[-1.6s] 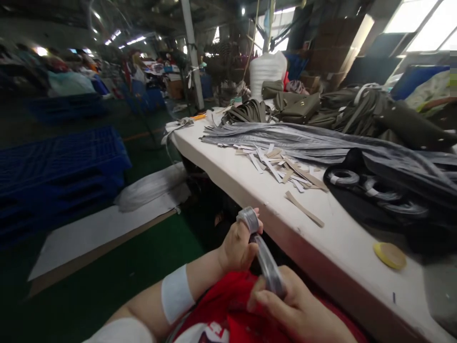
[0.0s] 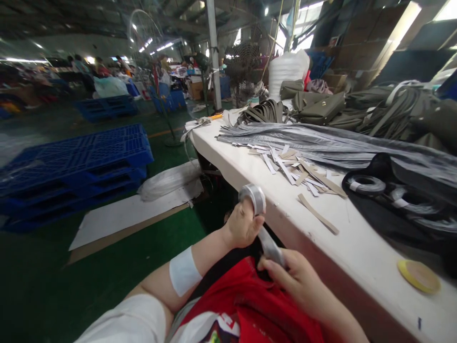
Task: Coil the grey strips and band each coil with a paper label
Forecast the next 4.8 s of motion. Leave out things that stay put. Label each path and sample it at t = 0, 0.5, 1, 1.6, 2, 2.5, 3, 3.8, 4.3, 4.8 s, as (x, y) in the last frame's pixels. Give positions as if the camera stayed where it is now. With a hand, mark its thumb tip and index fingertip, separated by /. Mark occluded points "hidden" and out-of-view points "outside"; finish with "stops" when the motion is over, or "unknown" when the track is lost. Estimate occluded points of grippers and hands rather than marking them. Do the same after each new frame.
grey strip in clear wrap: (254, 202) (270, 240) (281, 269) (274, 286) (267, 296) (264, 294) (265, 295) (261, 296) (257, 296) (261, 298)
paper label strip: (318, 214) (318, 214) (318, 214) (318, 214) (318, 214) (308, 206) (315, 204) (290, 300) (270, 283) (275, 288)
paper label strip: hidden hidden hidden hidden hidden hidden (307, 206) (321, 210) stops
left hand: (265, 219)/(266, 212) (272, 216)/(276, 246) (291, 254)/(290, 245) (287, 269)/(290, 277) (278, 277)/(278, 286) (273, 276)/(275, 283) (275, 277)/(277, 285) (274, 270)/(277, 284) (273, 273)/(273, 284) (280, 289)/(275, 289)
right hand: (264, 261)/(269, 277) (288, 240)/(284, 255) (282, 269)/(281, 268) (274, 287)/(269, 284) (316, 217)/(317, 212) (316, 213)/(316, 216) (323, 212)/(320, 212) (294, 298)/(308, 312) (271, 293)/(277, 298) (278, 273)/(283, 289)

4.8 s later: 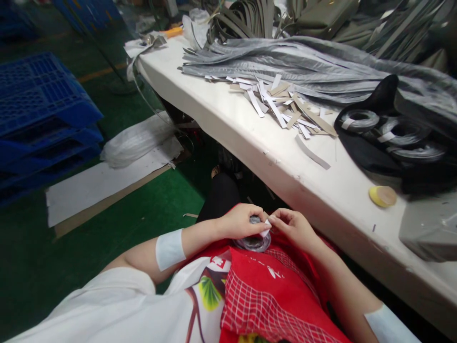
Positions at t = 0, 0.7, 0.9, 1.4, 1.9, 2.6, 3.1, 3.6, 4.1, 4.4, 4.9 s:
grey strip in clear wrap: (253, 237) (253, 237) (256, 238) (254, 213) (287, 209) (289, 212) (277, 206) (275, 203) (280, 204) (292, 204) (348, 148)
paper label strip: (266, 228) (268, 221) (267, 223) (262, 214) (279, 206) (280, 209) (280, 209) (280, 207) (279, 207) (288, 211) (349, 149)
left hand: (270, 228)/(265, 228) (266, 224)/(261, 226) (268, 228)/(262, 219) (267, 223)/(265, 215) (287, 198)/(279, 197) (286, 199)/(278, 197) (281, 204)/(279, 200) (279, 200)/(279, 199) (282, 204)/(281, 203) (284, 211)/(290, 207) (325, 166)/(344, 153)
right hand: (269, 216)/(272, 226) (267, 220)/(266, 230) (264, 223)/(264, 228) (271, 227)/(259, 209) (423, 234)/(427, 218) (454, 259)/(436, 263) (292, 217)/(292, 227) (283, 213)/(285, 226) (279, 209)/(270, 215) (283, 211)/(274, 210) (345, 161)/(327, 160)

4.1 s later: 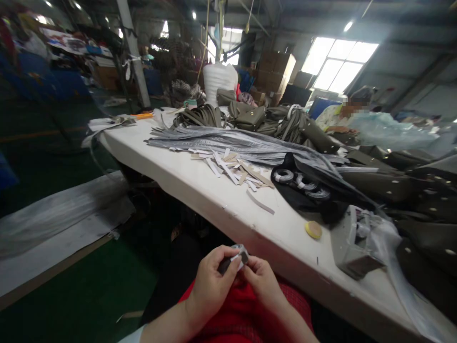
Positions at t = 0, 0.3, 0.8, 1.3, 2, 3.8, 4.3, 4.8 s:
grey strip in clear wrap: (234, 259) (240, 258) (269, 208) (328, 186) hidden (314, 183) stops
paper label strip: (238, 262) (244, 264) (272, 203) hidden hidden hidden hidden hidden
grey strip in clear wrap: hidden hidden hidden hidden (306, 152) (246, 208) (250, 230) (235, 257)
left hand: (240, 258)/(240, 257) (242, 266)/(247, 259) (263, 217)/(270, 206) (237, 189)/(230, 180) (236, 188)/(232, 185) (206, 192)/(201, 193) unknown
right hand: (237, 264)/(233, 273) (239, 266)/(234, 266) (272, 212)/(264, 211) (323, 185)/(326, 189) (298, 162)/(295, 162) (269, 210)/(278, 234) (255, 237)/(252, 246) (243, 228)/(242, 223)

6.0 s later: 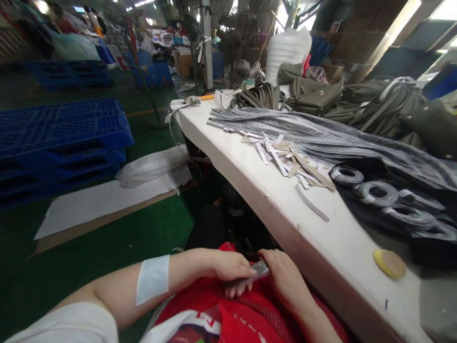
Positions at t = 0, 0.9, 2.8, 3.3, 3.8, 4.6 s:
grey strip in clear wrap: (257, 271) (252, 223) (245, 208) (264, 248) (260, 221) (251, 196)
left hand: (265, 272)/(250, 290) (244, 187)/(251, 190) (247, 220)/(257, 212) (267, 221)/(269, 270) (267, 239)/(264, 228) (255, 200)/(264, 203)
right hand: (268, 266)/(257, 258) (269, 271)/(270, 283) unknown

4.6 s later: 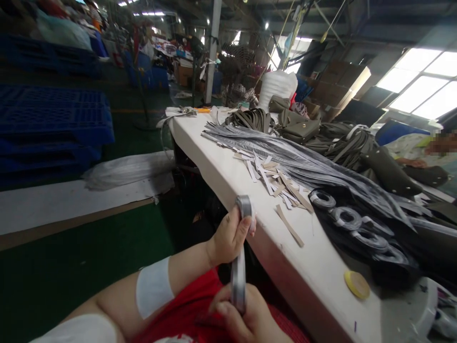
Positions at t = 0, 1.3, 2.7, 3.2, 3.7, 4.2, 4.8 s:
grey strip in clear wrap: (244, 214) (246, 295) (225, 306) (226, 307) (225, 307) (229, 311) (231, 306)
paper label strip: (289, 226) (289, 226) (275, 226) (244, 318) (236, 299) (245, 296) (245, 282)
left hand: (250, 219)/(256, 222) (256, 264)/(260, 266) (244, 284)/(243, 298) (246, 286)/(244, 300) (244, 286)/(241, 300) (245, 303)/(241, 309) (244, 287)/(242, 293)
right hand: (225, 299)/(220, 308) (247, 289)/(247, 290) (287, 242)/(280, 240) (254, 320)/(274, 342) (239, 305)/(243, 316) (248, 283)/(251, 305) (247, 278)/(243, 286)

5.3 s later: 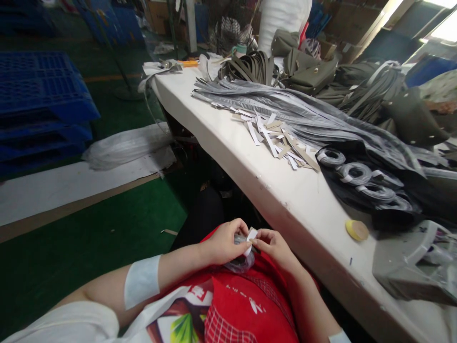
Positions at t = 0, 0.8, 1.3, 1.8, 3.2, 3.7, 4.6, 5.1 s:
grey strip in clear wrap: (240, 256) (245, 247) (256, 245) (267, 243) (266, 225) (306, 221) (384, 166) hidden
paper label strip: (251, 238) (260, 241) (269, 244) (278, 246) (280, 230) (319, 227) hidden hidden
left hand: (250, 244)/(247, 239) (263, 237)/(257, 236) unknown
right hand: (251, 241)/(255, 246) (265, 255)/(255, 237) outside/(442, 282) (423, 296)/(406, 297) (271, 228)/(261, 234) (303, 230)/(300, 224) (373, 162)/(369, 162) (313, 122)/(314, 120)

